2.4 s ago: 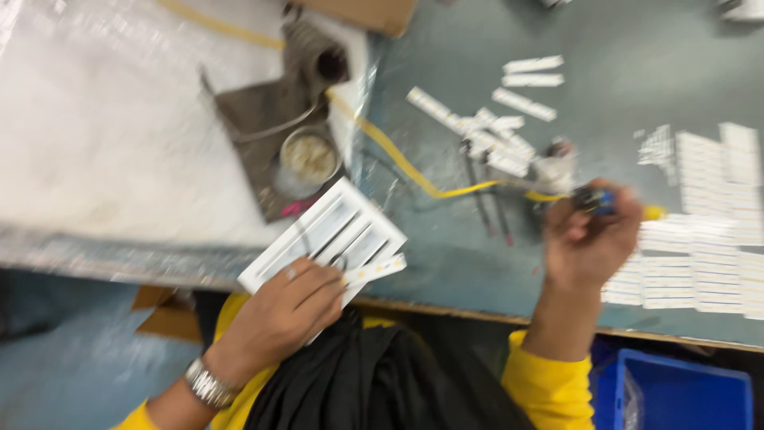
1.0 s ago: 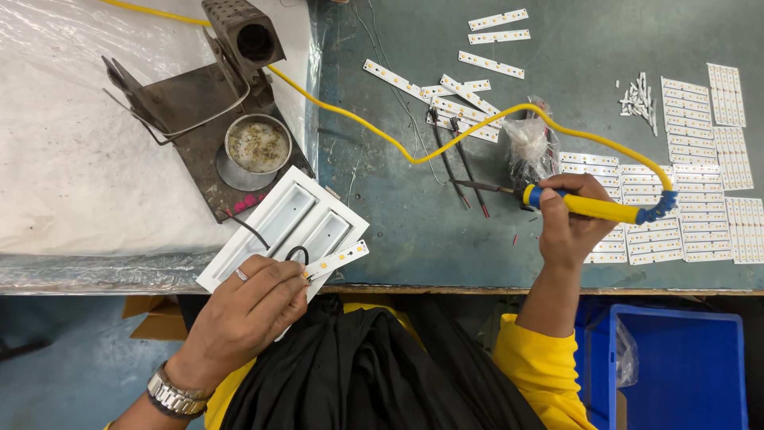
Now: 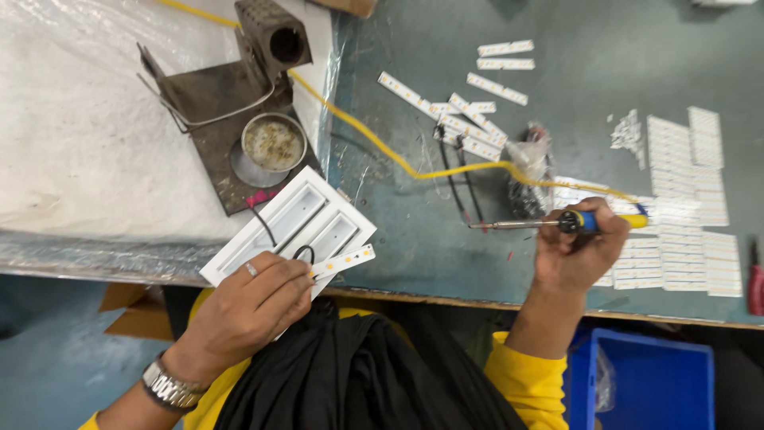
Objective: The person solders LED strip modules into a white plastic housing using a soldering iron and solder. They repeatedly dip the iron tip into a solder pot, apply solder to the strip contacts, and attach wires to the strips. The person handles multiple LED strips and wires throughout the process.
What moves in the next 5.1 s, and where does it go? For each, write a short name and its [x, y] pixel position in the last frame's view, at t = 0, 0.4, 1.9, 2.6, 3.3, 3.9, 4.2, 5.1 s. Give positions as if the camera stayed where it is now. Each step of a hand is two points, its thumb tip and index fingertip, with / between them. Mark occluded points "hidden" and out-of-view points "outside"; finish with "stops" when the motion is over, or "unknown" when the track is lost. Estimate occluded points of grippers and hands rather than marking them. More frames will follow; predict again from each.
yellow and blue soldering iron: [583, 222] [578, 213] [469, 279] [473, 279] [463, 283] [472, 275] [466, 275] [491, 264]
black cable with red lead: [306, 248] [309, 248] [321, 240] stops
right hand: [611, 210]/[589, 216] [604, 204]/[584, 212] [455, 282]/[464, 259] [465, 281]/[473, 256] [450, 286]/[456, 264] [464, 278]/[469, 253] [456, 277]/[461, 253] [494, 268]/[497, 247]

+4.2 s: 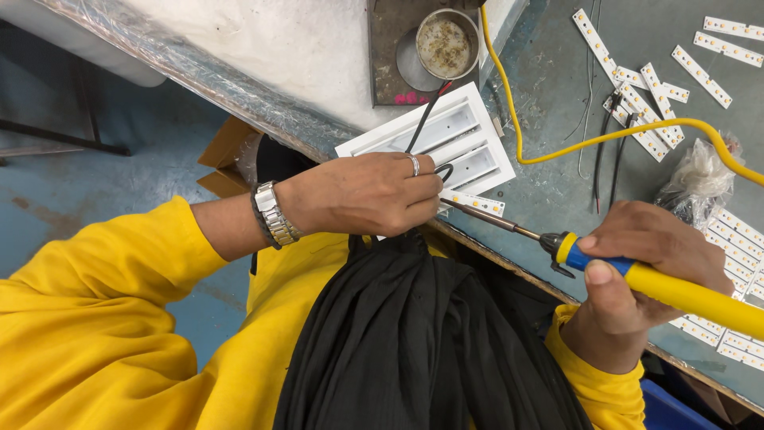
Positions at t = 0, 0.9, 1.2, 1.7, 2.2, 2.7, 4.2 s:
yellow and blue soldering iron: [600, 260] [629, 263] [699, 236] [665, 210] [563, 219] [636, 153] [563, 157]
white plastic housing: [426, 161] [426, 162] [425, 161] [427, 164] [424, 164] [423, 159] [409, 165]
white LED strip: [444, 196] [444, 197] [443, 194] [484, 141] [483, 153] [477, 156] [448, 183]
left hand: [415, 207]/[415, 199] [415, 209]/[412, 201] [419, 205]/[416, 197] [457, 155]/[453, 158] [466, 160]/[464, 148] [458, 178]/[474, 161] [437, 190]/[439, 181]
right hand: [589, 258]/[601, 237] [633, 268]/[644, 247] [684, 277]/[727, 234] [613, 249]/[651, 234] [478, 198]/[539, 226] [526, 172]/[623, 164] [488, 195]/[559, 151]

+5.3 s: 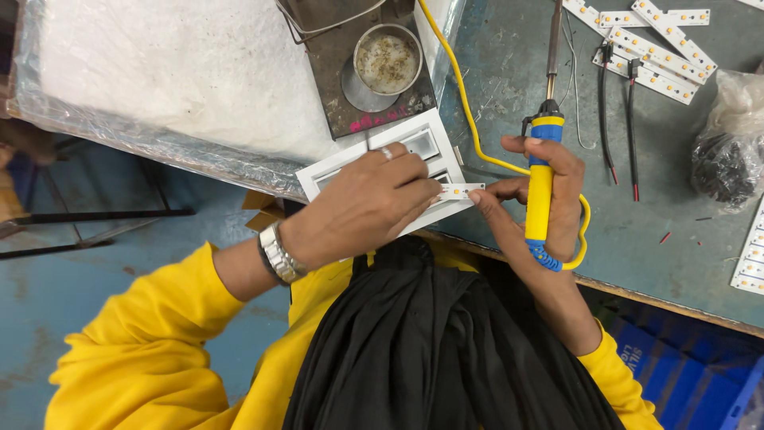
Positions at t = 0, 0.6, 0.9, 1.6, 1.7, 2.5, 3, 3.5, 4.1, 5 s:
yellow and blue soldering iron: [546, 141] [543, 142] [541, 140] [529, 126] [526, 124] [500, 139] [532, 128] [521, 128] [522, 131] [515, 128]
white plastic housing: [384, 184] [386, 182] [387, 182] [387, 186] [386, 187] [367, 194] [386, 189] stops
white LED strip: [436, 192] [433, 193] [435, 194] [436, 194] [436, 192] [410, 189] [426, 195] [424, 197] [429, 196] [434, 198]
left hand: [429, 203]/[432, 190] [435, 204]/[421, 199] [437, 203]/[418, 201] [428, 201]/[411, 200] [426, 199]/[408, 198] [405, 196]/[397, 196] [427, 207]/[411, 204] [419, 205]/[409, 201] [423, 201]/[414, 200] [423, 192]/[414, 190]
right hand: [479, 194]/[534, 145] [475, 198]/[531, 151] [474, 198]/[529, 151] [478, 198]/[517, 140] [475, 196]/[509, 139] [449, 186]/[486, 121] [467, 192]/[524, 135] [467, 198]/[516, 133] [468, 202]/[516, 139] [468, 204]/[508, 136]

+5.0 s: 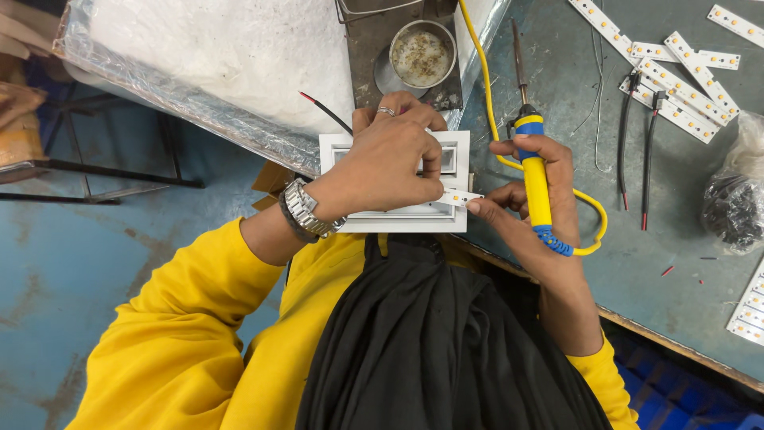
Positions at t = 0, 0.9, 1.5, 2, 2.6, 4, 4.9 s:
yellow and blue soldering iron: [530, 136] [630, 271] [603, 268] [580, 275] [589, 269] [729, 247] [709, 243]
white plastic housing: [394, 182] [399, 181] [399, 181] [398, 181] [399, 181] [376, 185] [376, 184]
left hand: [429, 188]/[421, 184] [436, 189]/[424, 188] [436, 189]/[424, 187] [436, 191]/[424, 188] [435, 190]/[423, 187] [423, 198]/[410, 191] [420, 198]/[408, 192]
right hand: [472, 206]/[522, 143] [682, 283]/[665, 262] [630, 280]/[636, 260] [600, 291]/[590, 263] [608, 282]/[607, 263] [754, 242]/[729, 235] [739, 241]/[713, 232]

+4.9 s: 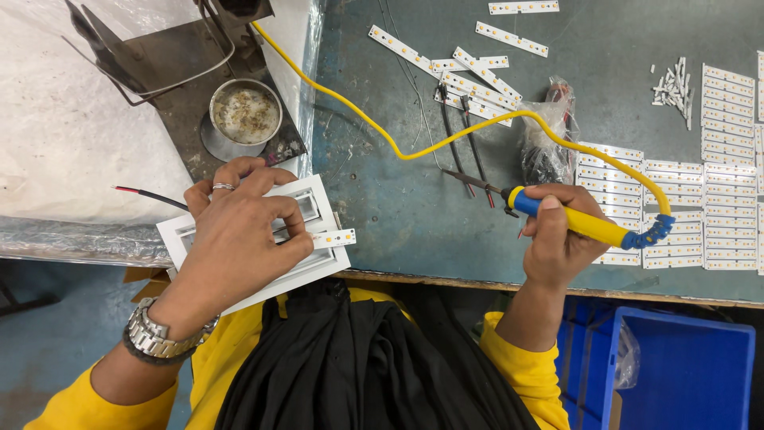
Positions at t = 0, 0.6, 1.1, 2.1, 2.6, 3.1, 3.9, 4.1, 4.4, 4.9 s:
yellow and blue soldering iron: [537, 207] [522, 257] [452, 264] [447, 263] [457, 261] [479, 175] [279, 23] [291, 31] [275, 26] [275, 26]
white plastic housing: [254, 247] [276, 237] [280, 234] [280, 234] [281, 234] [281, 234] [225, 256] [225, 256] [234, 254] [246, 255]
white LED strip: [308, 241] [329, 234] [331, 232] [332, 232] [333, 232] [332, 233] [323, 283] stops
black cable with red lead: [161, 198] [161, 198] [161, 198] [161, 198] [161, 198] [161, 198] [161, 198] [161, 198] [193, 243] [293, 221]
left hand: [304, 246]/[290, 244] [315, 236]/[303, 236] [317, 233]/[303, 234] [318, 232]/[304, 234] [317, 233]/[304, 234] [319, 232]/[305, 233] [138, 353]/[100, 352] [142, 289]/[122, 260] [210, 248]/[216, 221] [313, 224]/[325, 207]
right hand: [553, 200]/[537, 197] [568, 256]/[553, 248] [489, 258]/[494, 240] [486, 253]/[496, 233] [500, 253]/[489, 244] [540, 172]/[519, 158] [320, 24]/[326, 7] [316, 32]/[326, 14] [340, 124]/[342, 62] [496, 152]/[489, 143]

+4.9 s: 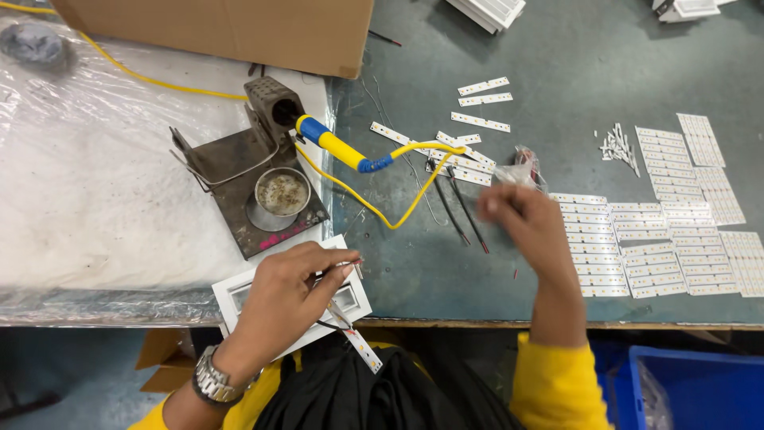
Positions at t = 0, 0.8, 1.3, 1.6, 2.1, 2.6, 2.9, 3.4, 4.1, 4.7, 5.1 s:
white LED strip: [398, 137] [405, 139] [479, 64] [543, 164] [397, 255] [369, 257] [355, 264] [340, 269] stops
round metal flux tin: [282, 193] [282, 193] [282, 193] [282, 193] [282, 193] [282, 193] [282, 193] [282, 193] [329, 206] [340, 237] [341, 237]
black cable with red lead: [334, 266] [321, 277] [313, 257] [264, 244] [267, 246] [254, 253] [251, 256] [241, 259] [253, 266] [277, 262] [279, 263]
left hand: [345, 272]/[353, 258] [340, 277]/[335, 267] [336, 249]/[335, 244] [286, 220]/[279, 218] [270, 215]/[265, 217] [263, 230]/[261, 232] [262, 237]/[260, 237] [264, 238]/[264, 237] [294, 256]/[293, 262] [315, 253]/[302, 266] [315, 249]/[299, 264]
right hand: [486, 206]/[479, 199] [395, 141]/[384, 122] [478, 57]/[487, 39] [539, 182]/[562, 171] [412, 258]/[440, 231] [387, 256]/[399, 248] [379, 261]/[380, 251] [346, 210]/[340, 171] [337, 241]/[345, 176] [353, 267]/[359, 226] [353, 267]/[361, 226]

